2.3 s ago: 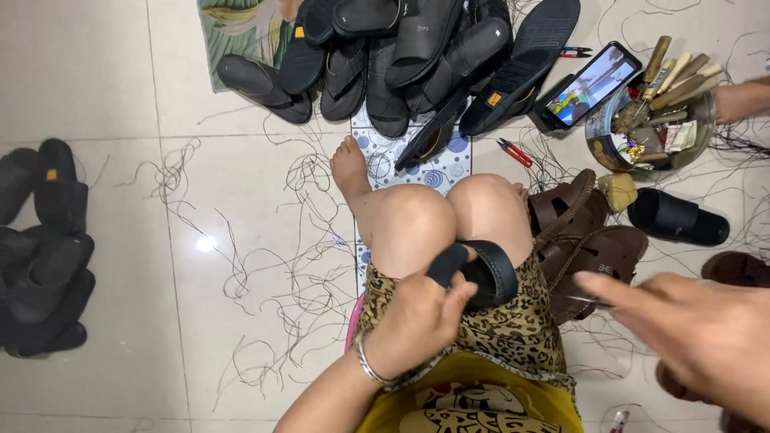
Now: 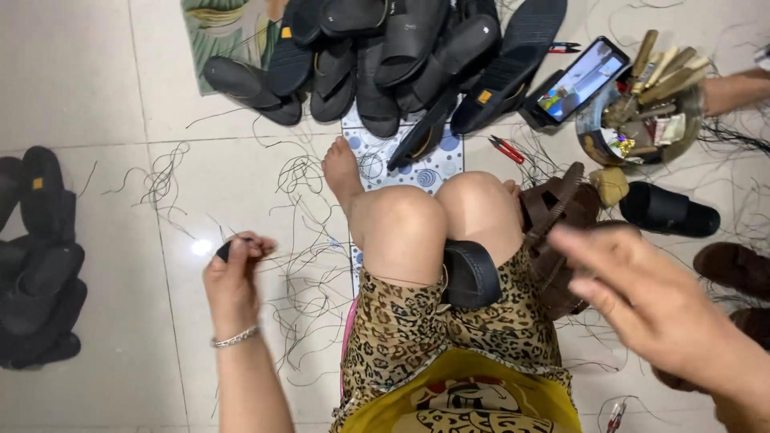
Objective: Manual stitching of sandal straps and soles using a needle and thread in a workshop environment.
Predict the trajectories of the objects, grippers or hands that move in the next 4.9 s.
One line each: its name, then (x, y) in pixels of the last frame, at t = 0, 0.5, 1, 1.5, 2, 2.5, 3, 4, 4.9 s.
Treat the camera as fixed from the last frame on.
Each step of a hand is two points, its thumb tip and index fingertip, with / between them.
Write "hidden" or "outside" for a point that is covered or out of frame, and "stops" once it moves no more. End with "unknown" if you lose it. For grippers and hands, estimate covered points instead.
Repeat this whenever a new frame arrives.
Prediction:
stitching awl: hidden (506, 293) (494, 281) (499, 291) (599, 300) hidden hidden hidden (485, 275)
black stitching thread: (343, 251) (356, 260) (373, 272) hidden hidden hidden hidden (354, 262) hidden
left hand: (250, 245)/(256, 262) (478, 318)/(448, 257) (491, 302)/(445, 286) (456, 296)/(471, 293) (461, 278)/(457, 254) (450, 323)/(444, 334) (428, 320)/(449, 327) (265, 248)/(273, 255) (488, 296)/(448, 274)
right hand: (578, 293)/(555, 233) (550, 317)/(510, 284) (530, 299)/(524, 287) (510, 302)/(505, 272) (581, 320)/(556, 277) (501, 328)/(481, 302) unknown

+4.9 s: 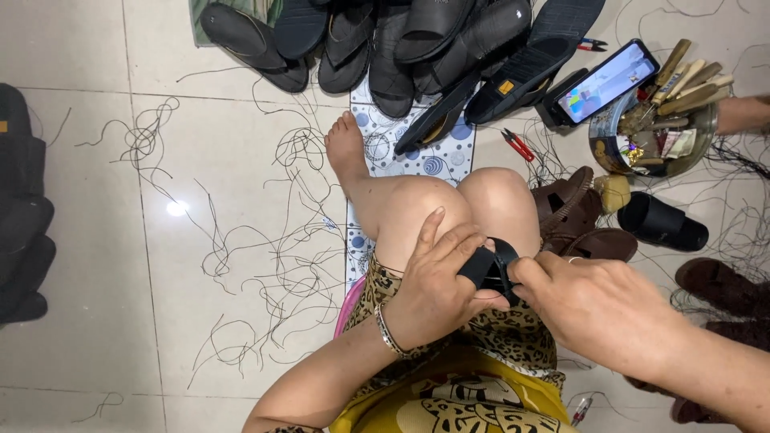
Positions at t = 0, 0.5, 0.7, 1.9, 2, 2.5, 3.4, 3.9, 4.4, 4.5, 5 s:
black slide sandal: (493, 269) (496, 279) (501, 279) (513, 287) (510, 282) (510, 282) (510, 282) (510, 282) (498, 287) (500, 281) (510, 287)
stitching awl: (505, 281) (514, 293) (511, 291) (592, 337) (608, 354) (602, 334) (592, 303) (600, 366) hidden hidden hidden
black stitching thread: hidden hidden hidden (545, 297) (553, 307) (478, 313) (426, 279) (491, 310) (407, 270) hidden hidden
left hand: (515, 308)/(472, 279) (484, 295)/(491, 288) (484, 312)/(485, 298) (487, 285)/(483, 301) (452, 270)/(462, 270) (481, 321)/(487, 279) (301, 218)/(325, 240) (474, 285)/(462, 281) (395, 300)/(363, 273) (488, 345)/(465, 296) (404, 309)/(370, 274)
right hand: (528, 296)/(536, 282) (531, 315)/(526, 279) (533, 314)/(529, 282) (572, 294)/(568, 322) (578, 305)/(589, 337) (499, 325)/(489, 303) (558, 301)/(538, 319) (546, 352)/(525, 340) (542, 298)/(531, 266) (550, 304)/(551, 279) (622, 328)/(630, 261)

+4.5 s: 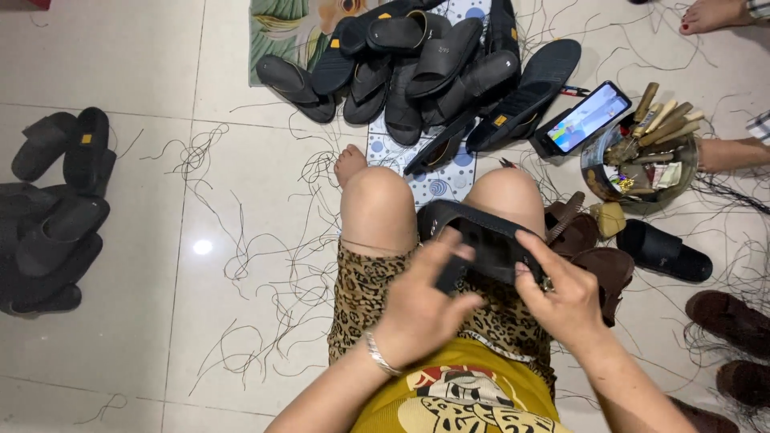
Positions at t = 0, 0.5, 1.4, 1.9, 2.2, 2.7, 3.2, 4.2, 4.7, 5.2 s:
stitching awl: hidden hidden (514, 276) (517, 276) (602, 298) hidden hidden (579, 282) (521, 285) (557, 284)
black stitching thread: hidden hidden hidden (487, 263) (503, 273) (530, 292) (531, 286) (535, 274) hidden hidden
left hand: (470, 297)/(451, 254) (396, 251)/(370, 225) (512, 284)/(465, 276) (484, 268)/(495, 266) (490, 265)/(483, 272) (470, 253)/(464, 245) (440, 303)/(418, 307) (487, 294)/(482, 279) (349, 225)/(321, 204) (509, 278)/(457, 276)
right hand: (525, 266)/(522, 238) (582, 274)/(585, 218) (533, 293)/(532, 276) (527, 287)/(525, 266) (615, 320)/(561, 272) (547, 306)/(541, 333) (725, 215)/(727, 227) (548, 277)/(536, 279) (561, 309)/(524, 273) (574, 310)/(530, 274)

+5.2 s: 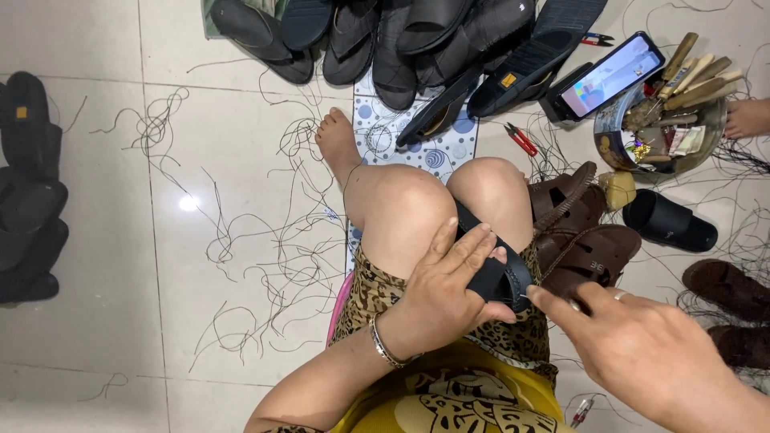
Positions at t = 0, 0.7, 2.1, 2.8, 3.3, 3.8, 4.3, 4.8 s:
stitching awl: (570, 304) (513, 299) hidden (598, 312) (592, 300) (585, 286) (525, 293) (511, 288)
black stitching thread: hidden (485, 299) hidden (518, 309) (413, 206) (446, 250) (484, 301) hidden
left hand: (521, 321)/(459, 307) (483, 304)/(485, 298) (445, 337)/(442, 317) (473, 325)/(462, 330) (348, 231)/(359, 249) (355, 264)/(377, 249) (495, 325)/(471, 255) (505, 322)/(486, 255)
right hand: (587, 334)/(539, 291) (527, 308)/(524, 285) (714, 219)/(739, 198) (557, 311)/(543, 307) (555, 283)/(548, 315) (568, 314)/(556, 258) (573, 322)/(527, 285) (523, 304)/(530, 284)

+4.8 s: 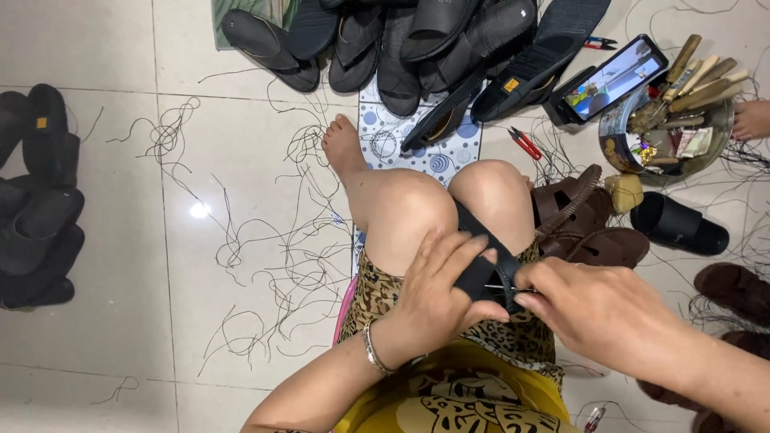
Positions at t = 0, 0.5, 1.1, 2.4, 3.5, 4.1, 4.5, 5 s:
black slide sandal: (488, 255) (487, 253) (487, 258) (479, 263) (479, 263) (496, 246) (525, 233) (495, 270)
stitching awl: (513, 289) (558, 295) (609, 338) hidden (566, 315) (584, 276) (603, 289) (607, 293)
left hand: (506, 320)/(486, 255) (496, 305)/(481, 322) (480, 279)/(491, 261) (439, 335)/(434, 339) (472, 319)/(458, 321) (347, 303)/(327, 287) (495, 375)/(468, 370) (388, 328)/(373, 338)
right hand: (525, 304)/(532, 284) (582, 324)/(538, 289) (568, 343)/(592, 373) unknown

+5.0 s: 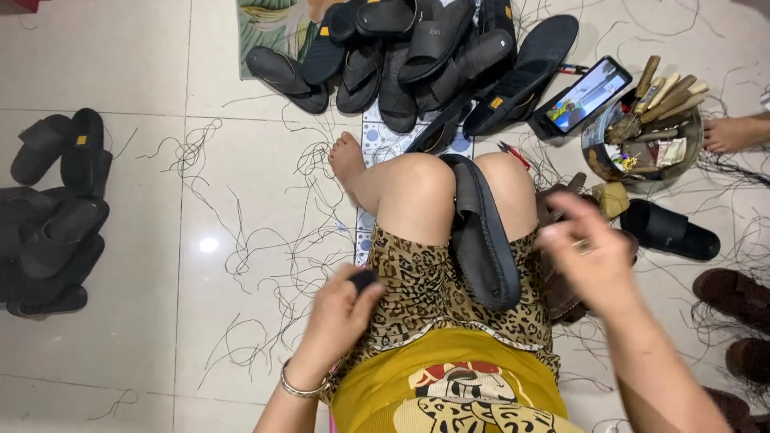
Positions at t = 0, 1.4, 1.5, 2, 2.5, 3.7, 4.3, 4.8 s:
black slide sandal: (482, 235) (478, 210) (479, 206) (485, 224) (484, 221) (477, 219) stops
stitching awl: (582, 245) hidden hidden hidden (517, 285) (500, 281) (563, 302) (566, 314)
black stitching thread: hidden hidden hidden hidden hidden hidden (510, 297) (448, 268)
left hand: (386, 291)/(372, 302) (492, 245)/(490, 213) (488, 255)/(491, 212) (507, 307)/(492, 237) (511, 303)/(495, 233) (480, 282)/(489, 280) (485, 280)/(488, 248) (468, 265)/(465, 246)
right hand: (547, 238)/(552, 203) (518, 225)/(509, 210) (523, 214)/(515, 198) (575, 276)/(560, 241) (545, 313)/(521, 282) (513, 297)/(513, 273) (535, 296)/(524, 302) (538, 304)/(534, 323)

